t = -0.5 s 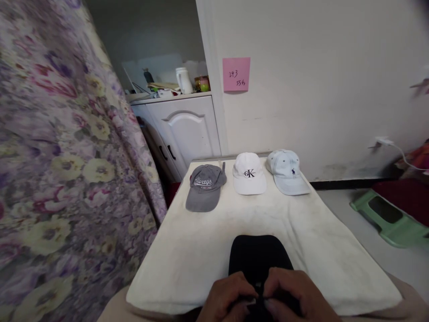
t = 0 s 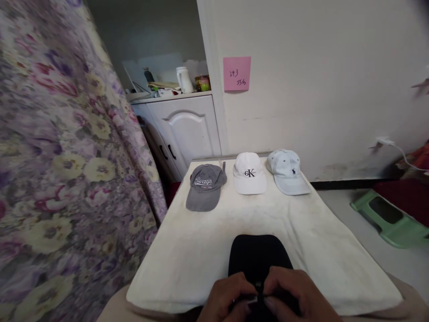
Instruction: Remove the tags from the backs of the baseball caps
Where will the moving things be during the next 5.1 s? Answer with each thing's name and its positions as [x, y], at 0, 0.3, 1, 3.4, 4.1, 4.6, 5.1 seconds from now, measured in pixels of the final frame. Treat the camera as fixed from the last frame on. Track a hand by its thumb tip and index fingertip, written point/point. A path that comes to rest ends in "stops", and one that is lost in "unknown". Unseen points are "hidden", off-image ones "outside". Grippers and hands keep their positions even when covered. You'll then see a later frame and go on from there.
black baseball cap: [260, 276] [260, 275] [260, 276] [259, 276] [258, 278] [250, 277] [249, 278]
left hand: [253, 305]/[259, 300] [250, 302]/[255, 300] [250, 305]/[253, 299] [258, 311]/[263, 314] [247, 290]/[249, 296] [227, 272]/[237, 274] [231, 279]/[239, 277]
right hand: [269, 302]/[267, 304] [268, 300]/[266, 302] [268, 300]/[266, 302] [271, 302]/[270, 313] [263, 295]/[263, 297] [254, 297]/[247, 302] [252, 300]/[246, 306]

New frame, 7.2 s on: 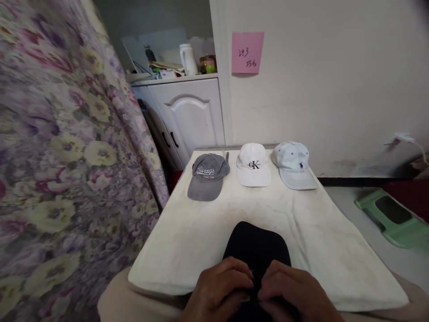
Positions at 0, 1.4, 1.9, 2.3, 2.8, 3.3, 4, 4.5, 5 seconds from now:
left hand: [247, 294]/[258, 293] [249, 295]/[257, 290] [254, 303]/[255, 306] [253, 308]/[260, 309] [257, 304]/[258, 302] [254, 292]/[258, 297] [252, 300]/[257, 301] [254, 300]/[257, 302] [254, 281]/[255, 290]
right hand: [266, 296]/[264, 308] [268, 293]/[266, 297] unknown

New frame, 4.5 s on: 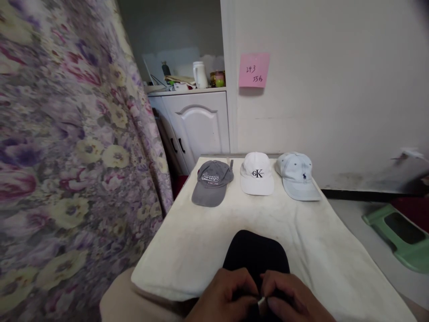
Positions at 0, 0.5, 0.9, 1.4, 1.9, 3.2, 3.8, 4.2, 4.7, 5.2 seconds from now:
black baseball cap: [256, 273] [257, 275] [257, 275] [259, 275] [259, 275] [259, 276] [258, 278] [258, 281] [259, 287] [268, 293]
left hand: [254, 307]/[258, 310] [255, 288]/[255, 297] [247, 272]/[253, 288] [251, 295]/[256, 304] [252, 303]/[260, 311] [253, 301]/[252, 310] [254, 307]/[256, 314] [256, 305]/[253, 312] [261, 288]/[246, 306] outside
right hand: [269, 303]/[268, 306] [263, 290]/[268, 301] [265, 280]/[273, 295] [275, 289]/[276, 298] [271, 297]/[275, 310] [269, 300]/[271, 308] [270, 293]/[262, 298] [267, 306]/[257, 295] [269, 309]/[265, 296] [288, 308]/[279, 302]

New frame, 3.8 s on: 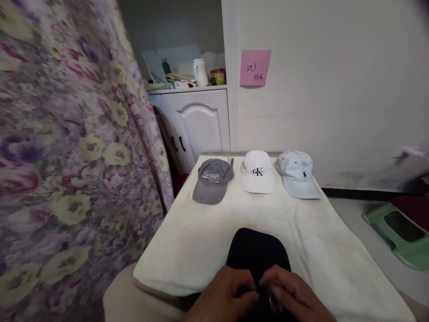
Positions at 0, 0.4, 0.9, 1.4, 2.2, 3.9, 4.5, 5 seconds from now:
black baseball cap: [258, 273] [257, 276] [259, 282] [267, 288] [260, 275] [251, 236] [246, 242] [248, 244]
left hand: [254, 301]/[255, 308] [256, 298]/[253, 305] [261, 282]/[246, 300] [273, 320]/[274, 321] [256, 284]/[252, 282] [248, 249]/[242, 250] [244, 239]/[245, 244] [246, 250]/[250, 247]
right hand: [269, 287]/[262, 292] [267, 300]/[257, 289] [268, 303]/[264, 290] [287, 301]/[278, 296] [304, 282]/[286, 266] [273, 239]/[273, 227] [257, 259]/[253, 245] [255, 245]/[257, 250]

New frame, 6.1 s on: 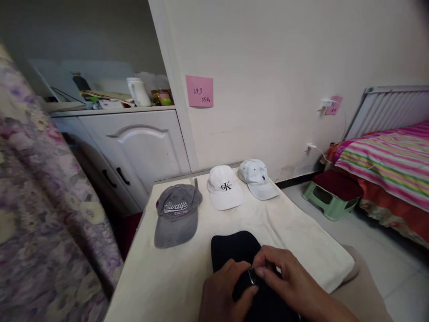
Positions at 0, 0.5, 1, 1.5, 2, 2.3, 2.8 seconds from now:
left hand: [249, 289]/[251, 269] [247, 293]/[253, 279] [249, 295]/[251, 280] [250, 294]/[250, 279] [250, 296]/[252, 278] [253, 300]/[255, 283] [255, 306]/[257, 287]
right hand: [257, 269]/[257, 278] [264, 279]/[256, 274] [263, 283]/[259, 284] [260, 276]/[258, 284] [265, 285]/[260, 273] [260, 287]/[261, 277] [260, 289]/[261, 279]

